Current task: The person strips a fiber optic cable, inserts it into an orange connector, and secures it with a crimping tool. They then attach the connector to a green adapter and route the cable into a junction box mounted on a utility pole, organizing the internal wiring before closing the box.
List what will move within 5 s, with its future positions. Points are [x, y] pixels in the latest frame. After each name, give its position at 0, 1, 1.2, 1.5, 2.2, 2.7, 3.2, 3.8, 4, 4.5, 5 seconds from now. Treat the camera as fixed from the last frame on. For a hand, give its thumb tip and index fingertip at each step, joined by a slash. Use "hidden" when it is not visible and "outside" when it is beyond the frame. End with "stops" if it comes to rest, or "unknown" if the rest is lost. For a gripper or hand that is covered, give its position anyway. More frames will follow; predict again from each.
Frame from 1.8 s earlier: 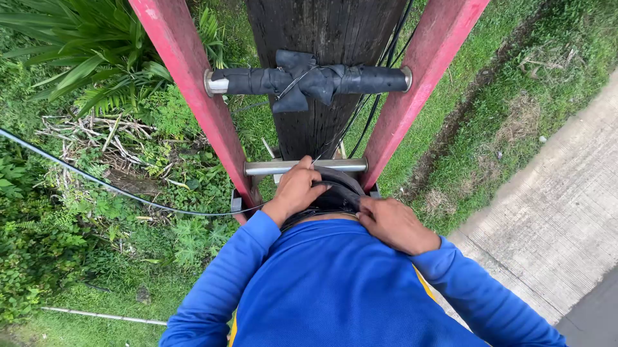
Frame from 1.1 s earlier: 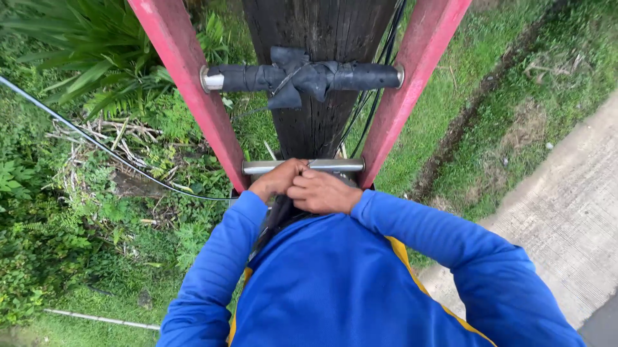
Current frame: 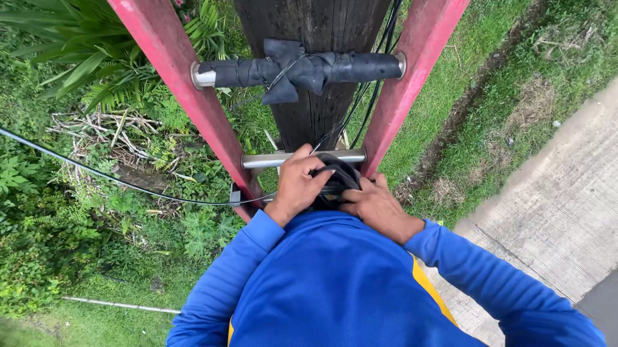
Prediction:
thin black fiber optic cable: [126, 185] [127, 200] [114, 213] [95, 230] [60, 251] [100, 171] [81, 191] [63, 183] [78, 178] [44, 228] [64, 277]
clear plastic connector packet: hidden [329, 187] [338, 165] [293, 161] [282, 176] [277, 169] [258, 172] [265, 180] [258, 200] [240, 202] [244, 171]
green and white fiber connector: hidden [329, 192] [337, 164] [325, 169] [282, 190] hidden hidden hidden hidden [245, 175] [249, 157]
left hand: [331, 175]/[322, 174] [323, 177]/[312, 177] [316, 185]/[312, 174] [306, 166]/[301, 158] [287, 160]/[291, 159] [288, 165]/[287, 161] [275, 165]/[276, 162] [265, 161]/[263, 161] [258, 153]/[263, 159] [225, 142]/[236, 150] [268, 132]/[264, 133]
right hand: [348, 220]/[339, 213] [343, 202]/[343, 195] [341, 174]/[346, 171] [313, 175]/[311, 154] [308, 151]/[298, 151] [306, 157]/[305, 156] [290, 155]/[301, 165] [273, 163]/[288, 172] [259, 166]/[274, 165] [263, 242]/[264, 229] [279, 129]/[259, 134]

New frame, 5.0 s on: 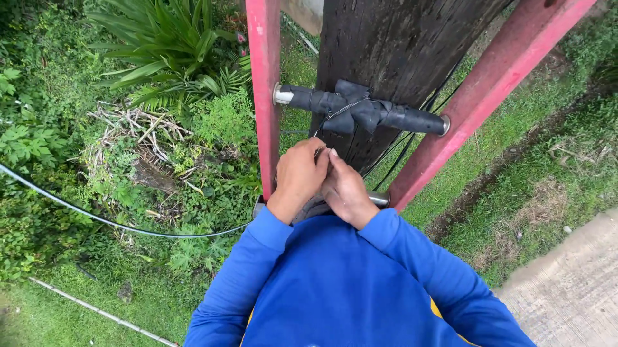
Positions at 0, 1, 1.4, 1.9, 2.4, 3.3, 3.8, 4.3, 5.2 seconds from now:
thin black fiber optic cable: [126, 227] [96, 215] [101, 208] [101, 248] [99, 246] [100, 236] [88, 277] [109, 174] [142, 160]
clear plastic connector packet: [310, 175] [321, 134] [305, 141] [299, 144] [315, 145] [315, 154] [197, 159] hidden hidden
green and white fiber connector: [308, 167] [319, 142] [308, 147] [300, 150] [304, 150] [314, 169] hidden hidden [276, 180]
left hand: [327, 151]/[322, 151] [316, 164]/[299, 162] [303, 150]/[292, 156] [294, 152]/[283, 159] [299, 155]/[287, 161] [296, 163]/[286, 165] [272, 160]/[268, 160] [264, 162]/[272, 166] [265, 161]/[275, 164]
right hand: [334, 151]/[314, 152] [338, 115]/[320, 120] [317, 127]/[299, 138] [313, 132]/[299, 143] [319, 128]/[300, 137] [318, 129]/[303, 142] [308, 156]/[294, 144] [301, 171]/[300, 176] [290, 170]/[279, 152]

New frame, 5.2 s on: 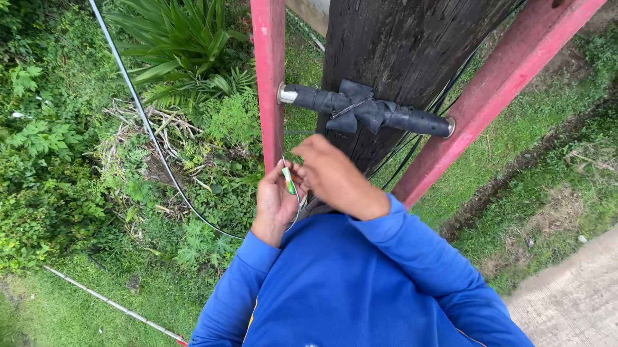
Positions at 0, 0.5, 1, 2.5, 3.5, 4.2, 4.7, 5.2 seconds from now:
thin black fiber optic cable: [160, 156] [171, 141] [175, 184] [188, 163] [199, 161] [213, 141] [201, 169] [200, 187]
green and white fiber connector: [289, 180] [316, 192] [324, 199] [344, 205] [341, 209] [360, 214] [336, 201] hidden
left hand: [279, 161]/[289, 164] [335, 206]/[322, 199] [338, 200]/[331, 201] [358, 201]/[352, 199] [356, 205]/[348, 202] [375, 214]/[368, 209] [351, 196]/[345, 196] [355, 218]/[353, 207]
right hand: [305, 171]/[295, 153] [362, 229]/[355, 210] [355, 229]/[344, 217] [373, 238]/[372, 226] [364, 231]/[364, 233] [377, 238]/[372, 206] [360, 228]/[350, 192] [387, 231]/[365, 211]

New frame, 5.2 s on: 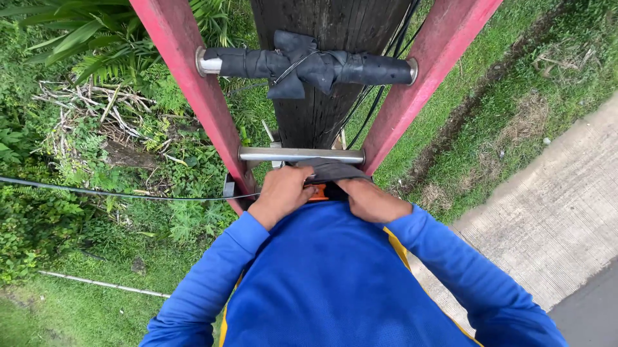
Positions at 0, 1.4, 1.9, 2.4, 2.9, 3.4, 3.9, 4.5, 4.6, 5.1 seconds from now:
thin black fiber optic cable: [126, 195] [117, 167] [127, 177] [116, 166] [133, 161] [112, 132] [33, 190] outside outside [62, 110]
green and white fiber connector: hidden hidden hidden hidden hidden hidden hidden [211, 150] [204, 152] [214, 211]
orange plastic fiber stripping guide: hidden hidden hidden hidden hidden hidden [263, 115] [178, 116] [169, 118] [228, 170]
left hand: [315, 190]/[311, 179] [320, 187]/[316, 177] [323, 194]/[320, 178] [321, 193]/[320, 175] [324, 191]/[312, 179] [296, 144]/[294, 147] [239, 161]/[250, 156] [175, 117]/[198, 114] [166, 118]/[190, 112] [214, 150]/[254, 171]
right hand: [351, 196]/[326, 179] [348, 200]/[346, 203] [348, 214]/[333, 203] [339, 192]/[335, 184] [327, 191]/[320, 184] [351, 191]/[353, 183] [290, 138]/[285, 121] [230, 157]/[236, 149] [225, 156]/[227, 147] [251, 101]/[248, 93]

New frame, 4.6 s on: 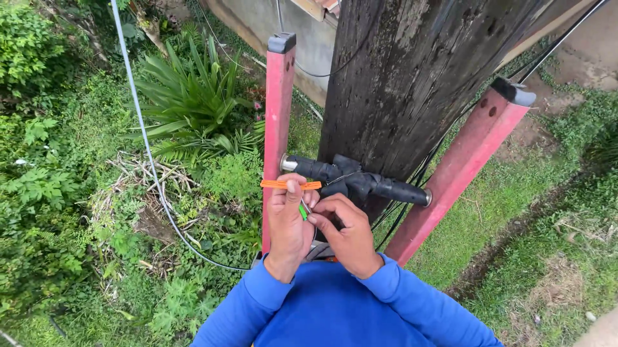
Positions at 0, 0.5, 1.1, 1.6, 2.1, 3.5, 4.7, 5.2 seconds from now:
thin black fiber optic cable: [154, 173] [233, 166] [165, 176] [203, 190] [219, 201] [219, 213] [218, 209] [224, 214]
green and white fiber connector: [303, 210] [290, 258] [291, 220] [288, 226] [285, 232] hidden hidden hidden
orange plastic fiber stripping guide: [291, 184] [309, 229] [302, 211] [272, 194] [281, 198] [280, 209] stops
left hand: [291, 183]/[302, 184] [305, 213]/[326, 235] [317, 216]/[313, 197] [264, 204]/[287, 187] [269, 209]/[288, 193] [269, 219]/[291, 204] [272, 221]/[291, 205] [275, 221]/[292, 206]
right hand: [311, 218]/[315, 212] [342, 186]/[341, 181] [328, 198]/[332, 194] [347, 224]/[335, 219] [343, 240]/[334, 239] [340, 251]/[336, 261] [341, 251]/[338, 263] [343, 257]/[341, 267]

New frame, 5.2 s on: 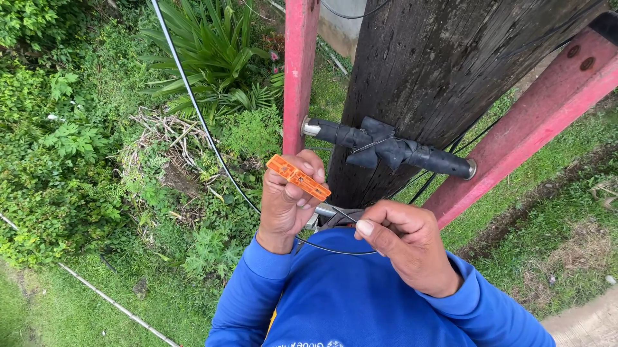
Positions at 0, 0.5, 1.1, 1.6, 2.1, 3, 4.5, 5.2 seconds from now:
thin black fiber optic cable: [232, 178] [228, 180] [231, 182] [227, 181] [232, 132] [288, 100] [299, 109] [342, 124]
orange plastic fiber stripping guide: [298, 178] [306, 182] [307, 185] [315, 192] [325, 184] [327, 179] [323, 200] [330, 200]
left hand: [290, 189]/[309, 171] [298, 194]/[316, 175] [298, 196]/[315, 176] [315, 205]/[326, 186] [278, 168]/[330, 174] [325, 181]/[333, 177] [359, 204]/[364, 192] [368, 202]/[368, 190]
right hand: [365, 227]/[363, 238] [356, 215]/[352, 225] [353, 217]/[349, 225] [346, 211]/[345, 211] [347, 199]/[351, 199] [345, 194]/[350, 202] [380, 218]/[381, 223] [375, 220]/[385, 223]

